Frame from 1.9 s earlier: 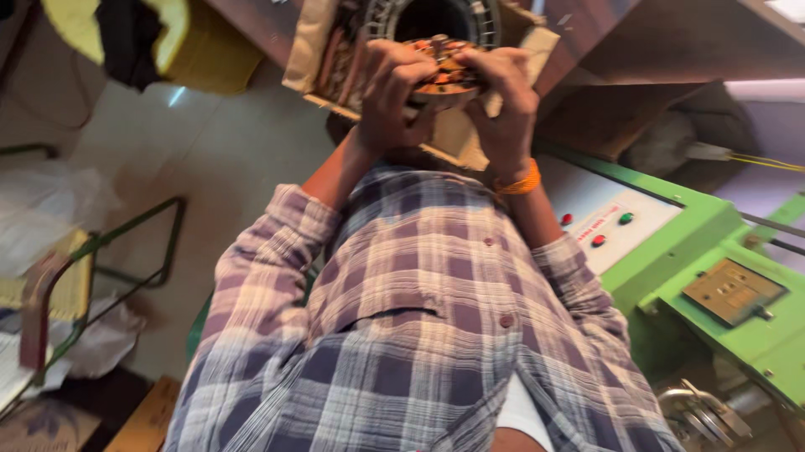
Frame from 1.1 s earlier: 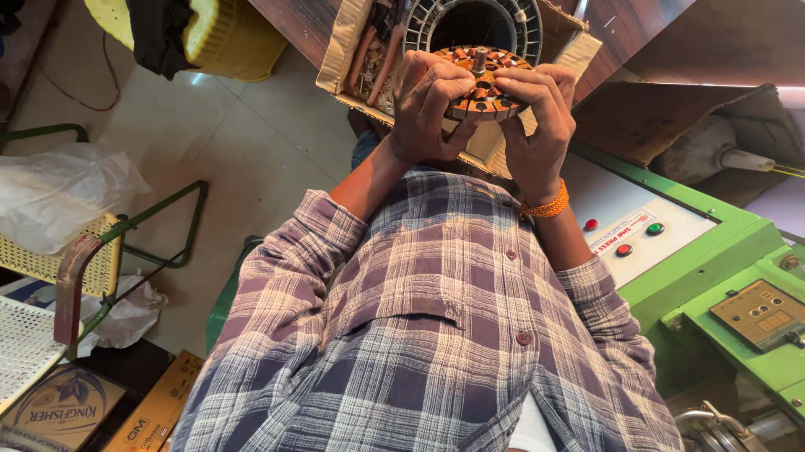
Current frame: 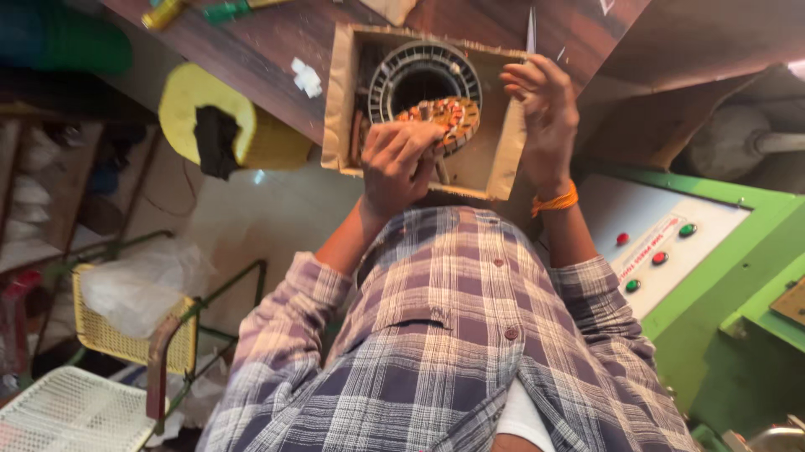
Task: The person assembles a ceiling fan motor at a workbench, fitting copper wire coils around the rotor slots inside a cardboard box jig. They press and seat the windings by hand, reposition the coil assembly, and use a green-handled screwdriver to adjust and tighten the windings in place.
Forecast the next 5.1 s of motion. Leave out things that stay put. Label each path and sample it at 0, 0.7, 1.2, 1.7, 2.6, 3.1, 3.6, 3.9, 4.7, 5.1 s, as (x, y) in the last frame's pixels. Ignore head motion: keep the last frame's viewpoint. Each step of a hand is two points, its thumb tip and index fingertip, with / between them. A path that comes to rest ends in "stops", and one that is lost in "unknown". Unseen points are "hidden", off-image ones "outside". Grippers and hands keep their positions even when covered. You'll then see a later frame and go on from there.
copper-wound fan stator with shaft: (436, 127) (443, 105) (450, 107) (444, 120) (445, 118) (444, 121) (439, 97) stops
short green-handled screwdriver: hidden hidden (579, 56) (520, 127) (498, 143) (543, 112) (532, 74) (520, 87) (524, 69) (518, 68)
left hand: (438, 148)/(437, 127) (394, 167)/(374, 140) (454, 152)/(450, 100) (444, 152)/(453, 113) (448, 148)/(460, 111) (433, 144)/(441, 113) (436, 111)/(440, 80) (431, 108)/(438, 77) (438, 101)/(446, 64) (437, 108)/(441, 61)

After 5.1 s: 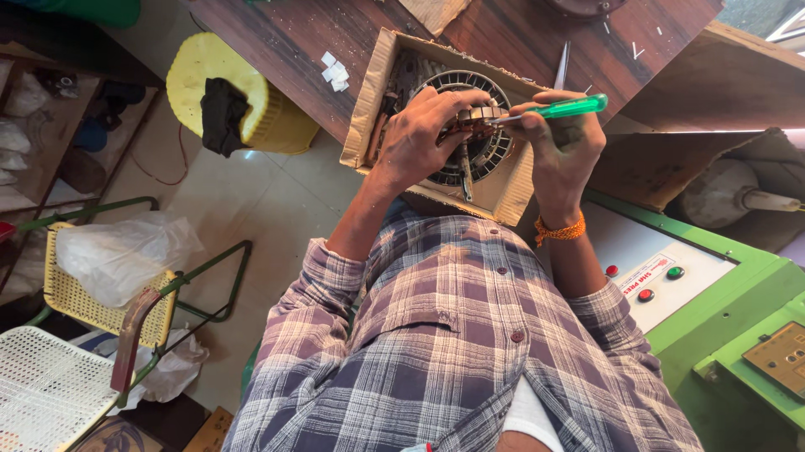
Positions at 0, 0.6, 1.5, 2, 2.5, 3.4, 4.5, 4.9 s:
copper-wound fan stator with shaft: (470, 117) (469, 116) (468, 114) (473, 134) (470, 138) (449, 126) stops
short green-handled screwdriver: (553, 110) (530, 132) (536, 112) (627, 57) (514, 39) stops
steel scissors: (561, 73) (561, 73) (561, 73) (561, 73) (561, 73) (561, 73) (587, 173) (598, 212)
small white insulation paper piece: hidden hidden hidden hidden hidden hidden (285, 74) (347, 99)
left hand: (469, 135)/(484, 93) (477, 127)/(486, 104) (492, 123)/(493, 100) (479, 135)/(484, 120) (469, 156)/(474, 123) (324, 80)/(321, 55) (280, 68)/(274, 54) (336, 95)/(337, 87)
right hand: (528, 112)/(539, 97) (504, 126)/(519, 119) (502, 112)/(513, 103) (609, 51)/(611, 63) (546, 99)/(543, 76) (540, 113)/(559, 104) (532, 178)/(543, 149) (531, 216)/(543, 199)

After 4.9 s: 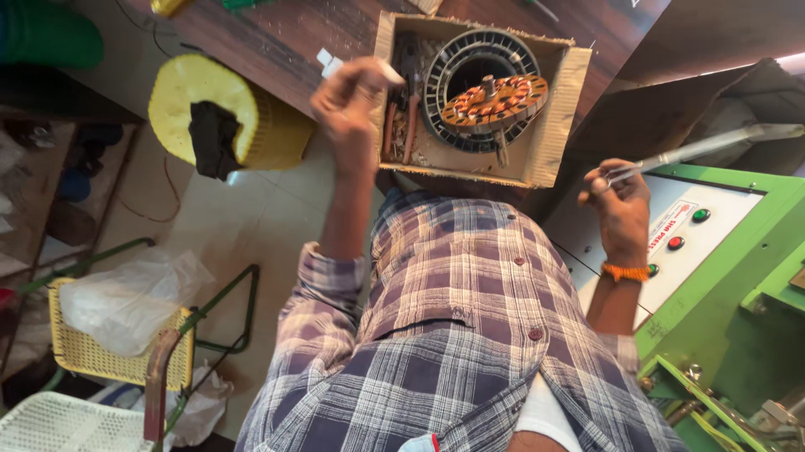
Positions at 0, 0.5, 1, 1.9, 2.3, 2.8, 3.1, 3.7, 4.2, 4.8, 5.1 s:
steel scissors: (667, 159) (521, 182) (528, 177) (610, 36) stops
small white insulation paper piece: (392, 77) (520, 126) (523, 129) (528, 119) (524, 120) (529, 103) (523, 102) (516, 92) (524, 88) (542, 95) (532, 113)
left hand: (381, 74)/(379, 66) (515, 123)/(518, 116) (520, 119)/(522, 116) (516, 119)/(521, 114) (518, 120)/(522, 115) (519, 107)/(522, 102) (524, 108)/(524, 100) (520, 100)/(521, 88) (533, 86)/(532, 79) (535, 96)/(536, 93) (524, 110)/(524, 111)
right hand: (588, 178)/(595, 159) (511, 247)/(488, 202) (527, 233)/(516, 211) (574, 100)/(568, 74) (528, 125)/(531, 119) (547, 114)/(550, 101) (534, 105)/(532, 92) (523, 93)/(511, 88) (540, 85)/(533, 81) (546, 96)/(550, 90) (539, 115)/(545, 110)

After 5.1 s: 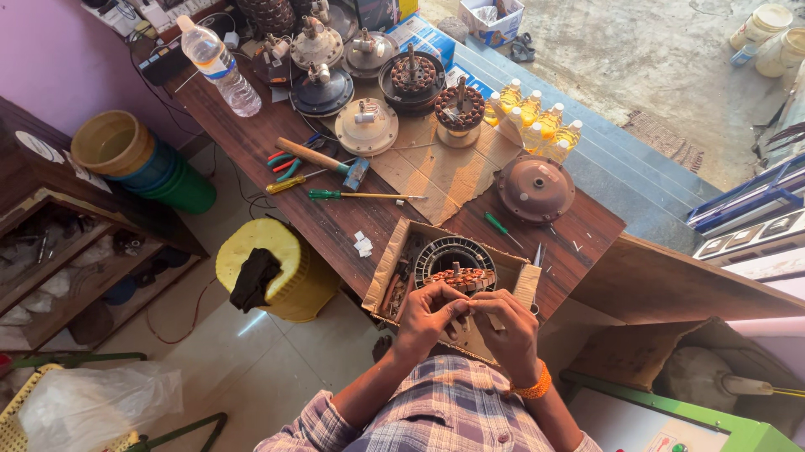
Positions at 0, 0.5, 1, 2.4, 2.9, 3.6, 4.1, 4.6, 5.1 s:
copper-wound fan stator with shaft: (460, 280) (460, 280) (460, 280) (489, 282) (465, 280) (468, 259) (456, 253) (460, 263) (468, 254)
small white insulation paper piece: (469, 305) (467, 303) (450, 307) (495, 307) (561, 317) (479, 268) (470, 257) (465, 267) (469, 258)
left hand: (464, 302)/(466, 303) (468, 304)/(462, 301) (448, 306)/(449, 304) (473, 333)/(484, 295) (457, 293)/(468, 270) (469, 273)/(474, 251) (459, 271)/(461, 240) (459, 272)/(458, 257) (467, 268)/(466, 244)
right hand: (473, 308)/(476, 304) (476, 304)/(473, 299) (454, 311)/(455, 305) (508, 305)/(500, 303) (557, 310)/(560, 314) (490, 269)/(487, 265) (478, 261)/(475, 254) (475, 269)/(475, 265) (485, 268)/(475, 262)

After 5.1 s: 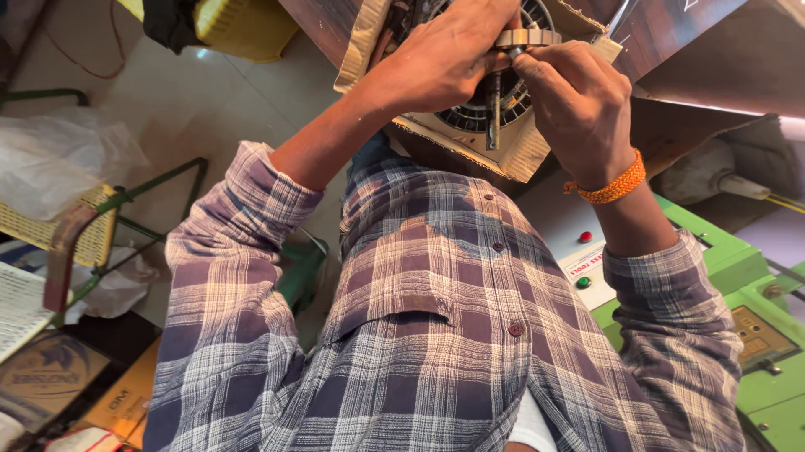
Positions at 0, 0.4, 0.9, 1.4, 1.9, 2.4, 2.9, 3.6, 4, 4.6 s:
copper-wound fan stator with shaft: (513, 40) (522, 35) (535, 42) (547, 33) (543, 5) (530, 18) (489, 105) (488, 102) stops
small white insulation paper piece: (516, 53) (524, 50) (531, 56) (534, 46) hidden hidden hidden hidden hidden hidden
left hand: (504, 62)/(515, 16) (521, 56)/(517, 19) (522, 62)/(532, 15) (530, 56)/(543, 5) (519, 39)/outside (517, 47)/(521, 9) (492, 131)/(496, 87) (494, 116)/(478, 87) stops
right hand: (534, 73)/(525, 64) (544, 58)/(537, 56) (545, 63)/(544, 56) (549, 59)/(538, 49) (536, 43)/(527, 27) (535, 62)/(529, 40) (509, 119)/(516, 88) (498, 114)/(502, 86) (503, 120)/(513, 77) (503, 123)/(505, 95)

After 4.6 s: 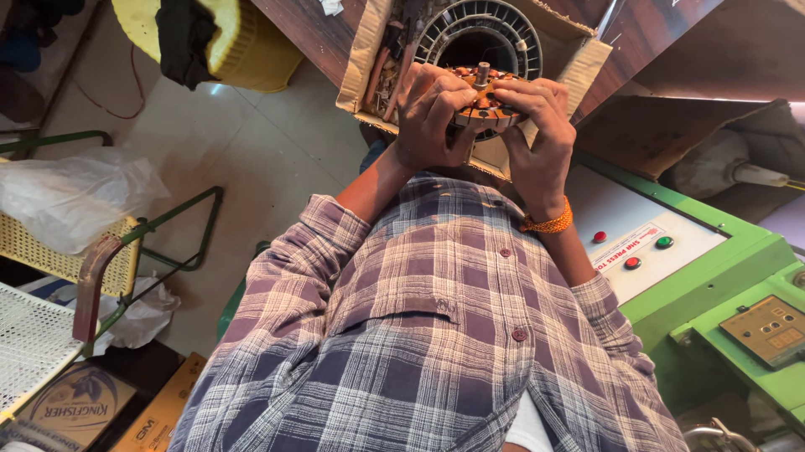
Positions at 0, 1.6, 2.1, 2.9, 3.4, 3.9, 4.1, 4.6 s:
short green-handled screwdriver: hidden hidden hidden (602, 114) (554, 143) (536, 137) (540, 136) (594, 133)
left hand: (490, 119)/(471, 94) (484, 124)/(486, 102) (497, 122)/(504, 87) (476, 123)/(492, 86) (482, 119)/(487, 96) (485, 127)/(507, 96) (489, 125)/(508, 96) (476, 103)/(495, 79)

